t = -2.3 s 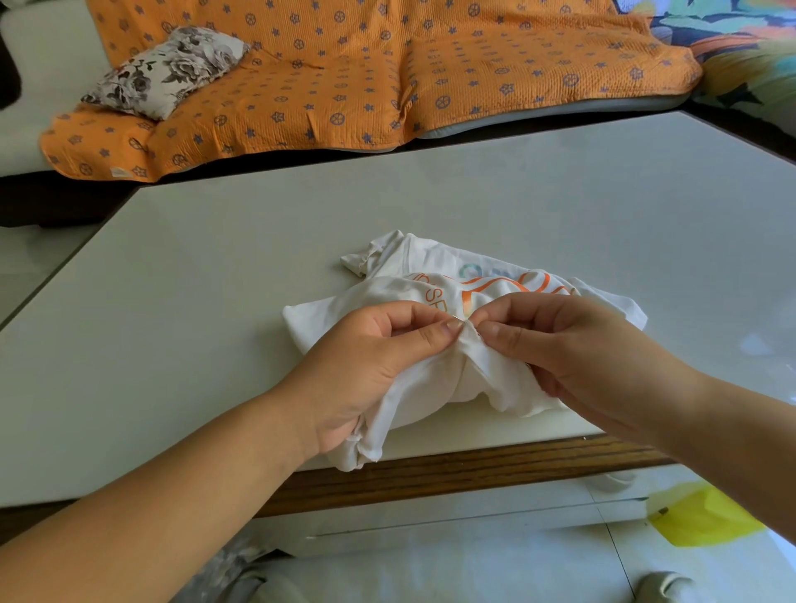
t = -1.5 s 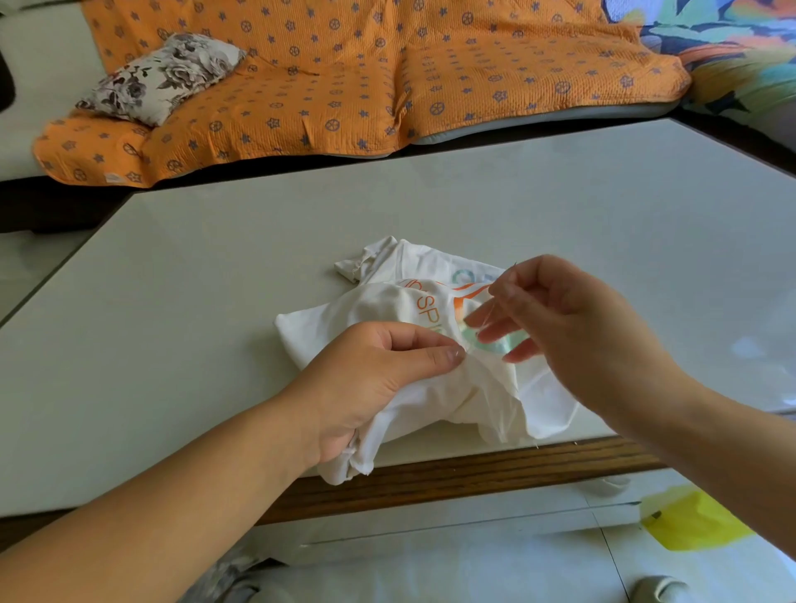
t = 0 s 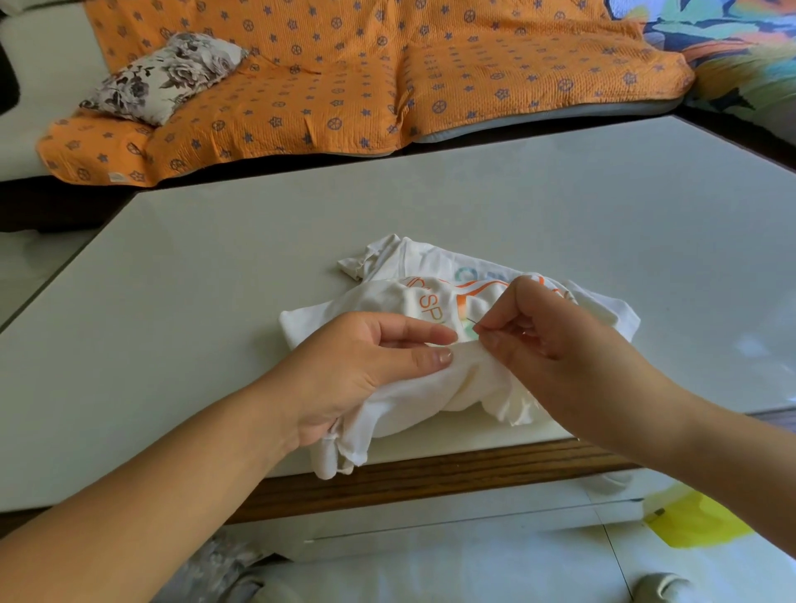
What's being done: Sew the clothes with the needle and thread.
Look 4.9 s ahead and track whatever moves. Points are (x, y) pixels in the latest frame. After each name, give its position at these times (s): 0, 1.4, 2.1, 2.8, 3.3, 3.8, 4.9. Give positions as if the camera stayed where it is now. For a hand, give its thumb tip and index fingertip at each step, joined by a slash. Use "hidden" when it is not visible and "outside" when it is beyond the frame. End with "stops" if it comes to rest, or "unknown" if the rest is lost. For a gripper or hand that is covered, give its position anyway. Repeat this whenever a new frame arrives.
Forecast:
white printed T-shirt: (460, 356) (453, 363) (444, 314) (461, 339) (460, 339) (460, 341) (457, 352)
sewing needle with white thread: (475, 326) (457, 346) (459, 332) (542, 242) (575, 209) (493, 300) (500, 307)
left hand: (455, 359)/(461, 346) (450, 345)/(450, 339) (457, 353)/(474, 342) (474, 358)/(486, 359) (472, 358)/(482, 357) (462, 353)/(475, 355) (444, 360)/(454, 352)
right hand: (480, 334)/(483, 339) (469, 351)/(470, 368) (466, 335)/(463, 337) (533, 244)/(533, 248) (573, 213)/(571, 217) (492, 310)/(490, 316) (507, 315)/(507, 323)

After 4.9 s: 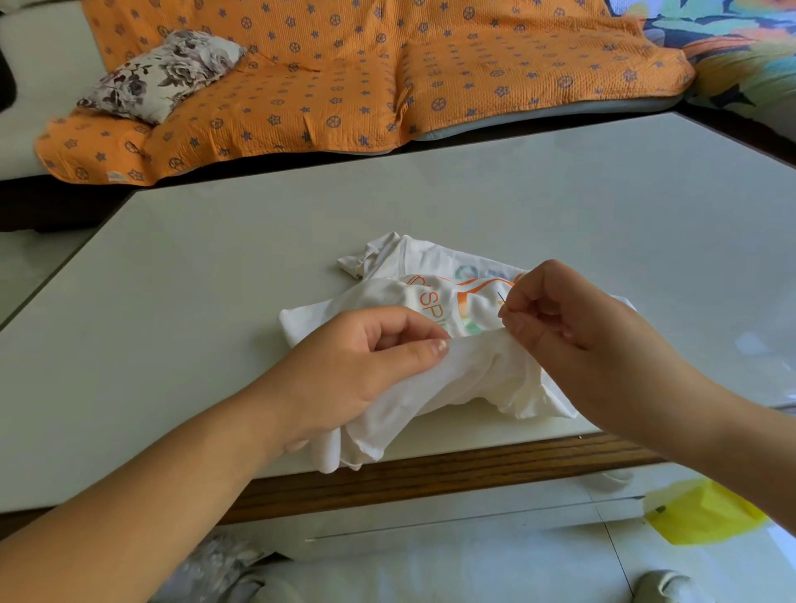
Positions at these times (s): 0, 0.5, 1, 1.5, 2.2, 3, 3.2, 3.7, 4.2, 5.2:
sewing needle with white thread: (504, 305) (489, 308) (489, 310) (484, 316) (485, 311) (461, 331) (460, 333) (459, 333) (464, 337) (465, 345)
left hand: (447, 358)/(456, 350) (421, 320)/(431, 333) (450, 333)/(452, 333) (461, 344)/(466, 337) (441, 330)/(439, 330) (452, 333)/(455, 332) (452, 336)/(457, 336) (452, 337)/(459, 337) (458, 347)/(464, 345) (459, 340)/(463, 340)
right hand: (511, 313)/(511, 320) (497, 319)/(495, 328) (495, 321)/(493, 324) (492, 324)/(488, 328) (492, 314)/(492, 326) (486, 339)/(465, 346) (482, 341)/(463, 349) (480, 342)/(459, 348) (478, 344)/(466, 357) (476, 361)/(457, 342)

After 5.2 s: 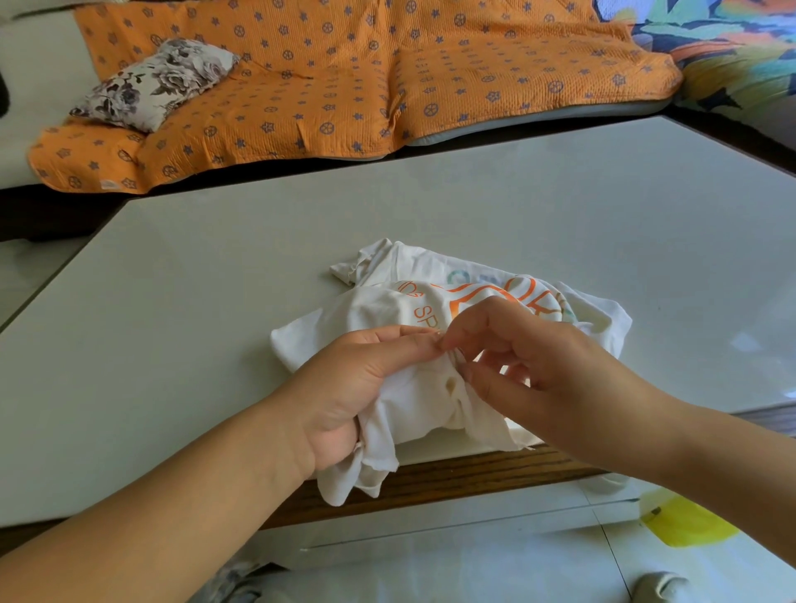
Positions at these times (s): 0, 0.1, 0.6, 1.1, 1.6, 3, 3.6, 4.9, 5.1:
sewing needle with white thread: (453, 353) (453, 355) (453, 358) (518, 259) (569, 258) (445, 343) (448, 345) (518, 252) (541, 236)
left hand: (447, 348)/(452, 347) (443, 345)/(454, 346) (438, 345)/(460, 344) (441, 346)/(451, 342) (439, 340)/(446, 338) (432, 337)/(439, 333) (443, 341)/(445, 335) (452, 349)/(462, 346) (448, 349)/(459, 347)
right hand: (464, 369)/(444, 351) (468, 373)/(443, 352) (457, 372)/(446, 359) (506, 274)/(499, 285) (555, 272)/(546, 272) (463, 350)/(457, 361) (466, 353)/(459, 363) (514, 263)/(505, 275) (532, 243)/(525, 240)

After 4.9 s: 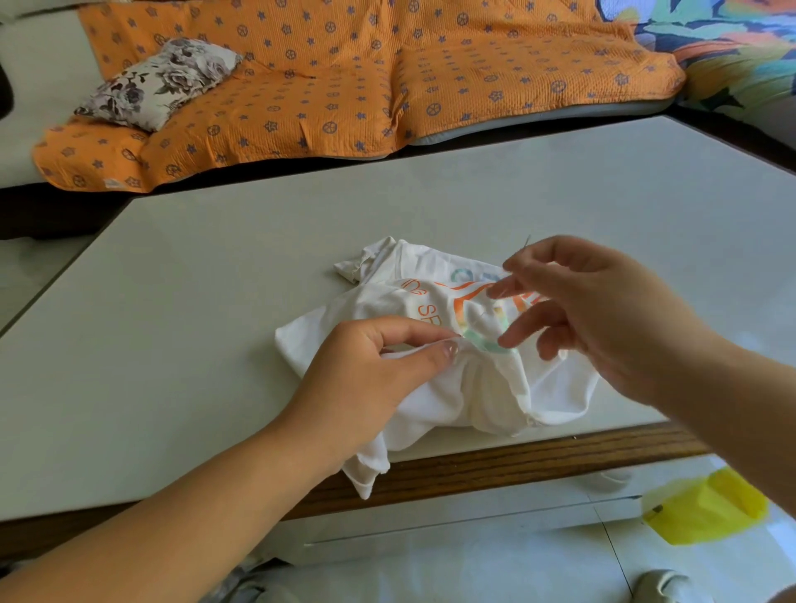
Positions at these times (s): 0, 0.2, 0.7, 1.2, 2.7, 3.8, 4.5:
white printed T-shirt: (463, 361) (462, 358) (458, 355) (450, 361) (452, 363) (445, 371) (449, 356)
sewing needle with white thread: (522, 249) (545, 232) (535, 230) (459, 341) (456, 351) (446, 339) (554, 246)
left hand: (457, 344)/(468, 341) (454, 344)/(464, 342) (448, 349)/(462, 351) (447, 348)/(453, 346) (447, 346)/(456, 345) (456, 348)/(457, 352) (439, 348)/(450, 347)
right hand: (519, 260)/(510, 271) (537, 240)/(530, 237) (533, 238)/(523, 241) (488, 348)/(468, 355) (481, 361)/(462, 367) (458, 333)/(455, 338) (541, 256)/(540, 258)

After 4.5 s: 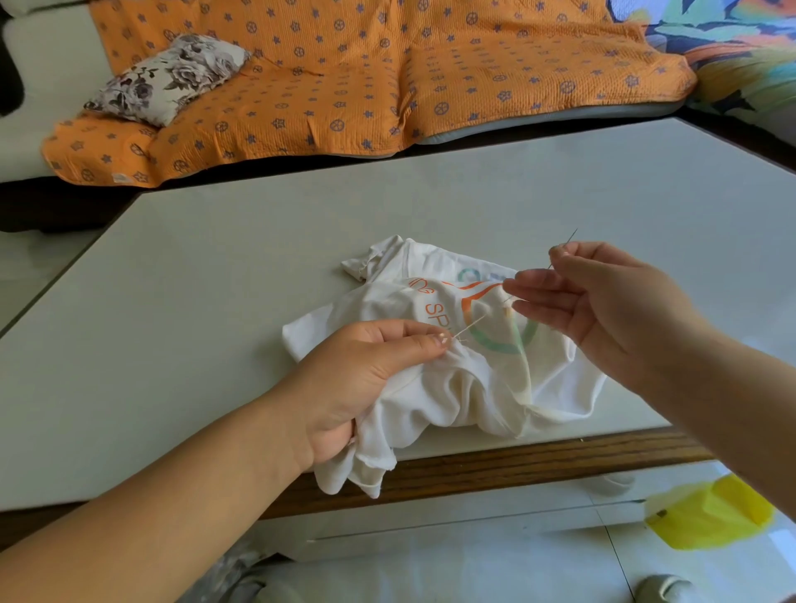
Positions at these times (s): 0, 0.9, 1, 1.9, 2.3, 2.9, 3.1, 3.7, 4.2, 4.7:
white printed T-shirt: (458, 356) (456, 353) (453, 357) (453, 359) (455, 361) (453, 356) (447, 311) (463, 343) (464, 345) (463, 351)
sewing needle with white thread: (565, 247) (471, 326) (454, 336) (453, 339) (456, 339) (450, 315) (460, 321) (497, 265) (514, 230) (478, 290)
left hand: (448, 348)/(459, 347) (443, 337)/(450, 334) (440, 335)/(451, 334) (446, 337)/(454, 329) (454, 341)/(456, 338) (449, 333)/(458, 326) (453, 346)/(472, 342) (472, 355)/(479, 354) (467, 368)/(478, 367) (457, 356)/(469, 353)
right hand: (551, 257)/(551, 260) (490, 339)/(477, 344) (482, 352)/(463, 356) (482, 352)/(460, 353) (472, 344)/(468, 353) (468, 330)/(464, 331) (462, 329)/(452, 333) (498, 267)/(486, 277) (504, 246)/(496, 249) (489, 301)/(478, 310)

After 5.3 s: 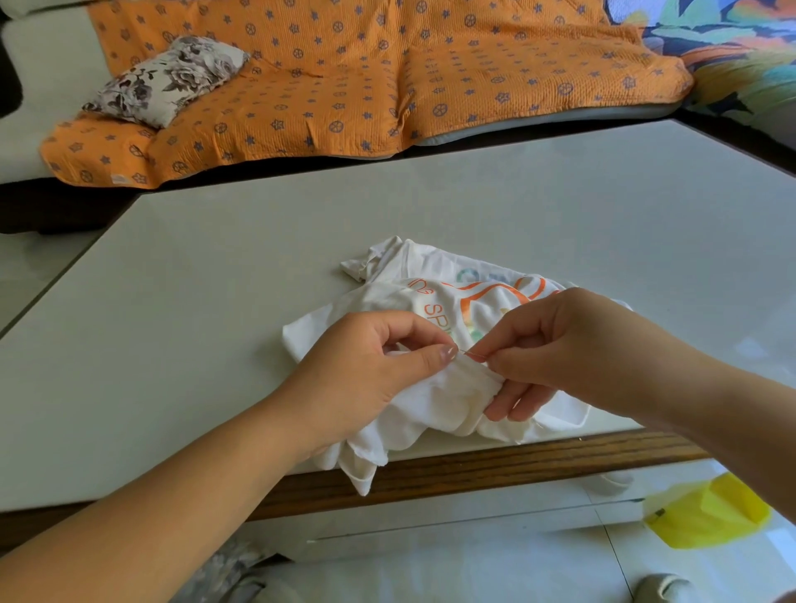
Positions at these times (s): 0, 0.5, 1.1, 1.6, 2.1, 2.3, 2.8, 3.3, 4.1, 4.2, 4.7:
sewing needle with white thread: (466, 353) (466, 356) (458, 350) (452, 339) (484, 290) (520, 270) (569, 233) (506, 256) (480, 310) (478, 313) (455, 337)
left hand: (454, 350)/(460, 351) (454, 349)/(460, 352) (458, 356)/(459, 352) (456, 345)/(460, 345) (454, 350)/(460, 352) (455, 352)/(460, 349) (447, 352)/(457, 346) (444, 346)/(453, 342) (437, 336)/(446, 337) (439, 336)/(447, 336) (439, 334)/(450, 332)
right hand: (498, 365)/(468, 375) (493, 369)/(468, 377) (470, 366)/(455, 368) (461, 340)/(456, 334) (489, 286)/(490, 301) (509, 276)/(499, 279) (553, 240)/(553, 244) (509, 267)/(506, 277) (489, 316)/(490, 330) (487, 323)/(486, 338) (479, 348)/(461, 352)

